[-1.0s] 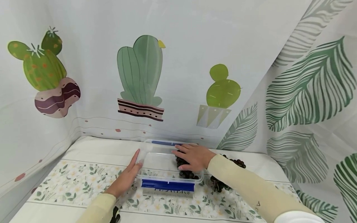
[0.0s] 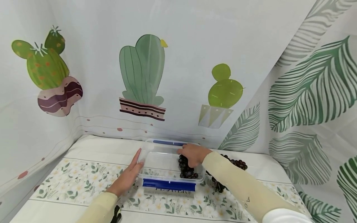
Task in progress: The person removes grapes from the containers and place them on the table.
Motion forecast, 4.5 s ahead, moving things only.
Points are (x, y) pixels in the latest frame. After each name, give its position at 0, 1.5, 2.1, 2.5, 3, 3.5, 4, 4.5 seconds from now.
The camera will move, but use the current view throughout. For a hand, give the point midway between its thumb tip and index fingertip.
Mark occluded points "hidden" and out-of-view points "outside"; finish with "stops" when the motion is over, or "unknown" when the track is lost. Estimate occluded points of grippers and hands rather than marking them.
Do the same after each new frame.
bunch of dark grapes: (186, 168) (183, 168) (180, 174) (179, 173) (181, 169) (182, 165) (183, 161) (184, 162)
right hand: (185, 158) (178, 162) (176, 168) (176, 169) (179, 164) (180, 158) (181, 153) (183, 153)

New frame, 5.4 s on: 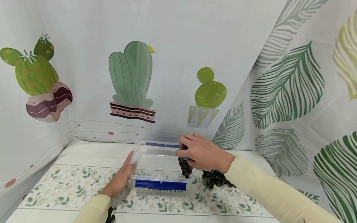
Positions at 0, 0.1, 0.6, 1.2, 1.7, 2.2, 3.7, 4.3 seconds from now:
bunch of dark grapes: (185, 164) (187, 165) (193, 166) (204, 166) (216, 171) (234, 178) (217, 197) (210, 199)
right hand: (184, 157) (186, 158) (197, 161) (207, 159) (218, 164) (238, 172) (217, 202) (206, 206)

